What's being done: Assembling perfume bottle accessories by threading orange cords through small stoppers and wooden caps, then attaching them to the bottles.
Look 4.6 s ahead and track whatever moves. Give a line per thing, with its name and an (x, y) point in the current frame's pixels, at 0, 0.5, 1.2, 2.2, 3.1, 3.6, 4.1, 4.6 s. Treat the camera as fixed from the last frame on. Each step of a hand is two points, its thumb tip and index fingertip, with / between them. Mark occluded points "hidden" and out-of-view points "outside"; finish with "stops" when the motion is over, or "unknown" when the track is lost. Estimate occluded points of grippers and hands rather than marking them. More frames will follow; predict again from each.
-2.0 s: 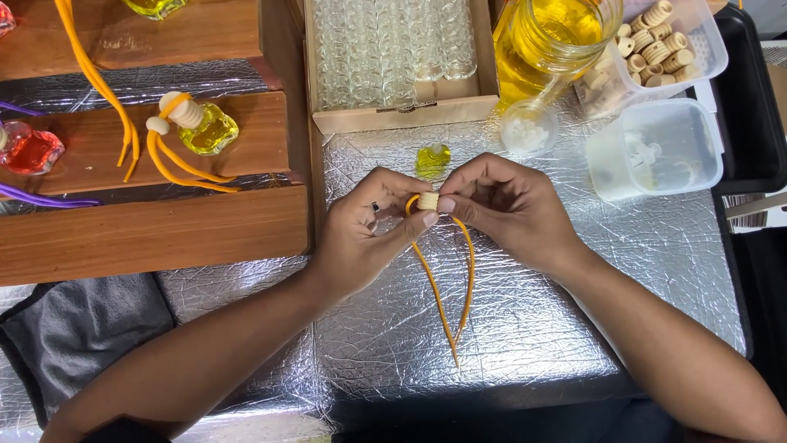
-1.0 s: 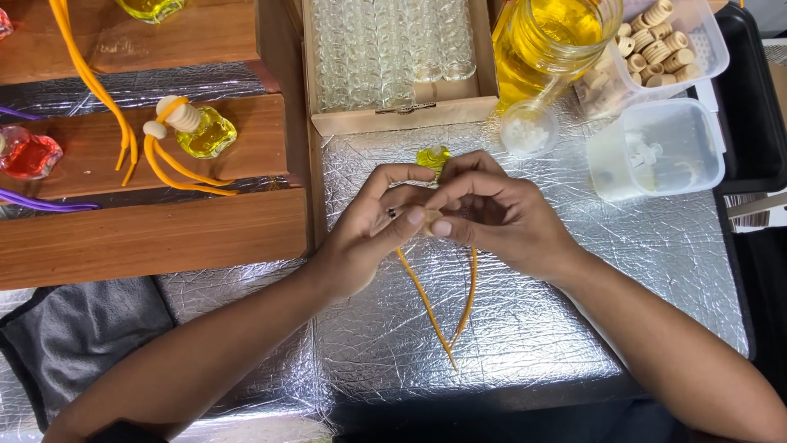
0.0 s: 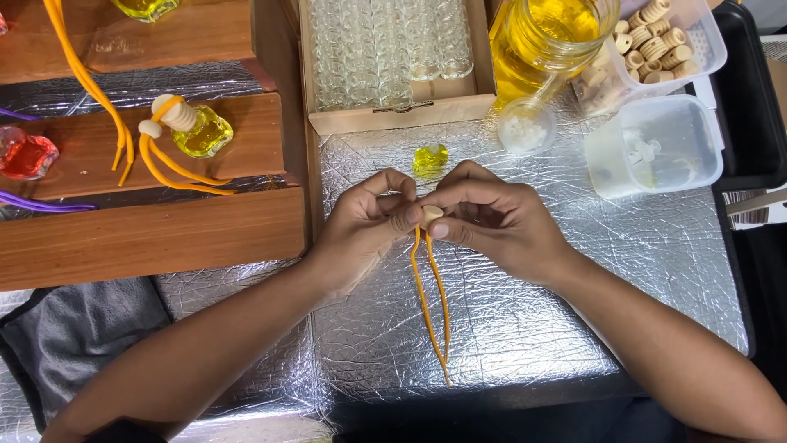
wooden bottle cap: (432, 217) (446, 188) (497, 144) (447, 185) (433, 204) (427, 209) (441, 187) (437, 186)
orange cord: (432, 256) (440, 234) (488, 206) (420, 199) (453, 246) (443, 252) (448, 243) (450, 239)
small yellow perfume bottle: (429, 161) (429, 161) (429, 161) (429, 161) (421, 182) (418, 184) (428, 212) (424, 205)
left hand: (423, 212)/(421, 198) (435, 225)/(426, 207) (457, 294)/(471, 294) (440, 247)/(422, 256) (420, 219)/(414, 211) (423, 215)/(411, 211) (428, 228)/(412, 175) (427, 213)/(430, 198)
right hand: (428, 229)/(416, 204) (446, 199)/(434, 179) (497, 150)/(485, 137) (443, 196)/(441, 170) (433, 217)/(427, 195) (428, 220)/(416, 195) (438, 200)/(426, 170) (439, 202)/(428, 170)

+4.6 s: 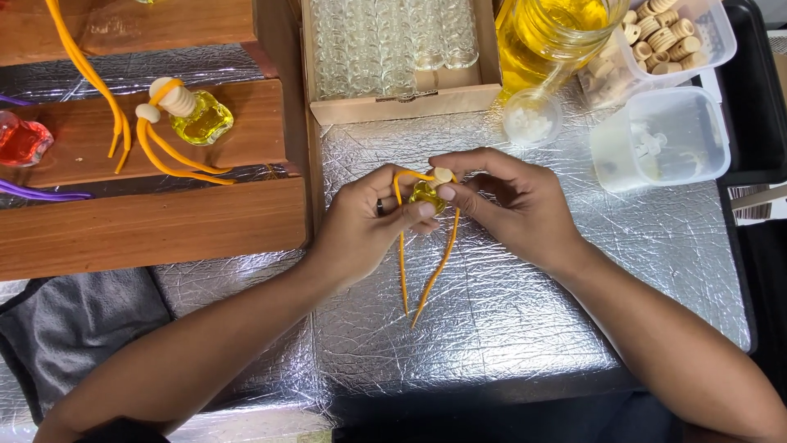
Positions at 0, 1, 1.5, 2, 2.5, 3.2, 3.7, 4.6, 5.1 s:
left hand: (431, 206)/(434, 191) (417, 196)/(437, 195) (420, 200)/(437, 191) (429, 211)/(427, 171) (430, 218)/(424, 185) (428, 206)/(419, 182) (429, 217)/(423, 183) (429, 217)/(425, 182) (440, 227)/(436, 191)
right hand: (443, 194)/(433, 161) (445, 197)/(434, 168) (446, 193)/(435, 168) (446, 191)/(444, 169) (442, 192)/(439, 171) (444, 192)/(442, 169) (441, 194)/(441, 171) (441, 198)/(436, 176) (438, 200)/(442, 186)

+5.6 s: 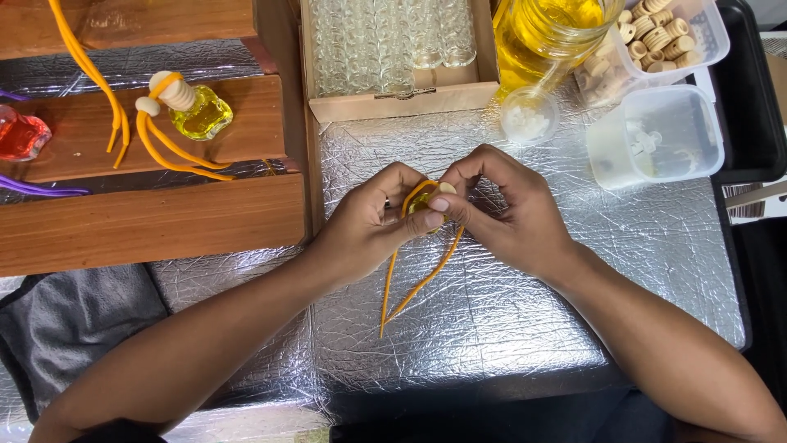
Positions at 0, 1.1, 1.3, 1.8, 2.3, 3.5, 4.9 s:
wooden bottle cap: (446, 190) (449, 190) (447, 193) (439, 206) (438, 208) (446, 208) (445, 190)
orange cord: (456, 240) (459, 242) (457, 243) (455, 265) (456, 265) (450, 257) (456, 247)
small yellow perfume bottle: (422, 203) (428, 210) (430, 209) (421, 219) (420, 220) (428, 221) (438, 206)
left hand: (435, 217)/(434, 199) (426, 208)/(452, 190) (435, 223)/(439, 189) (442, 240)/(422, 198) (441, 240)/(410, 207) (433, 223)/(441, 207) (433, 222)/(439, 198)
right hand: (437, 199)/(445, 189) (443, 197)/(444, 183) (440, 201)/(444, 185) (436, 216)/(437, 196) (433, 219)/(436, 198) (434, 220)/(429, 199) (447, 197)/(430, 177)

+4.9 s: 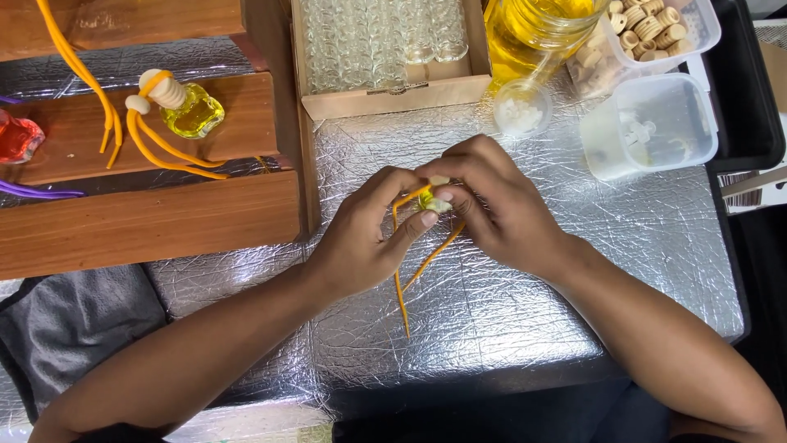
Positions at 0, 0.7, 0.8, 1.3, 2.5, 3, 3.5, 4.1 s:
wooden bottle cap: (438, 182) (417, 170) (424, 162) (432, 161) (418, 190) (418, 191) (432, 184) (432, 184)
orange cord: (450, 239) (401, 199) (408, 197) (420, 189) (396, 202) (465, 169) (456, 167) (459, 157)
small yellow perfume bottle: (432, 199) (414, 194) (421, 189) (428, 185) (429, 188) (429, 189) (428, 195) (428, 195)
left hand: (427, 215)/(432, 191) (424, 211)/(410, 192) (427, 217)/(418, 185) (414, 204)/(436, 170) (418, 197)/(414, 182) (429, 207)/(417, 186) (408, 329)/(435, 315) (434, 316)/(436, 316)
right hand: (440, 189)/(423, 170) (428, 199)/(431, 191) (427, 199)/(429, 185) (430, 191)/(438, 180) (445, 183)/(415, 164) (526, 146)/(503, 155) (491, 146)/(470, 165) (543, 131)/(490, 161)

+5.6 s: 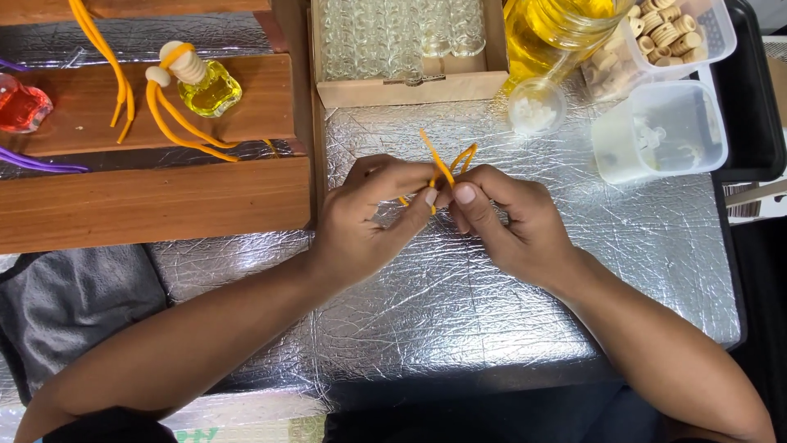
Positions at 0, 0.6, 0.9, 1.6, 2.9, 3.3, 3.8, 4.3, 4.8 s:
left hand: (429, 196)/(433, 160) (431, 194)/(447, 184) (440, 200)/(456, 194) (435, 197)/(445, 198) (438, 204)/(446, 203) (440, 206)/(448, 201) (442, 206)/(448, 205) (438, 206)/(451, 211) (442, 210)/(449, 218)
right hand: (464, 188)/(443, 203) (446, 195)/(455, 227) (450, 193)/(461, 228) (452, 196)/(451, 189) (460, 189)/(457, 184) (468, 184)/(460, 181) (458, 189)/(452, 187) (459, 188)/(454, 188) (452, 195)/(449, 195)

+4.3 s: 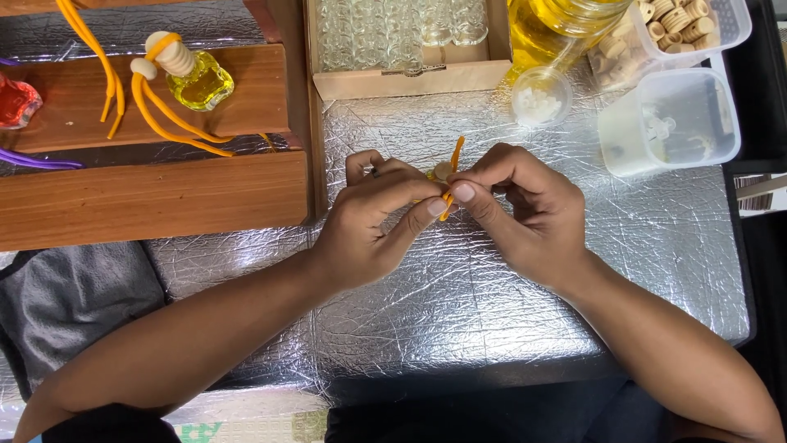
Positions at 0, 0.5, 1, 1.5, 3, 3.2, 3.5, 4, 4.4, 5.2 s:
orange cord: (451, 178) (453, 169) (447, 185) (450, 172) (460, 168) (461, 165) (461, 159) (458, 159) (458, 158) (454, 163)
left hand: (436, 201)/(450, 206) (440, 205)/(447, 213) (438, 206)/(443, 217) (438, 209)/(440, 220) (445, 202)/(454, 204) (445, 198)/(450, 201) (438, 191)/(445, 193) (435, 185)/(443, 190) (440, 188)/(447, 190) (441, 192)/(450, 193)
right hand: (457, 183)/(453, 183) (450, 189)/(448, 190) (475, 175)/(451, 165) (462, 183)/(440, 185) unknown

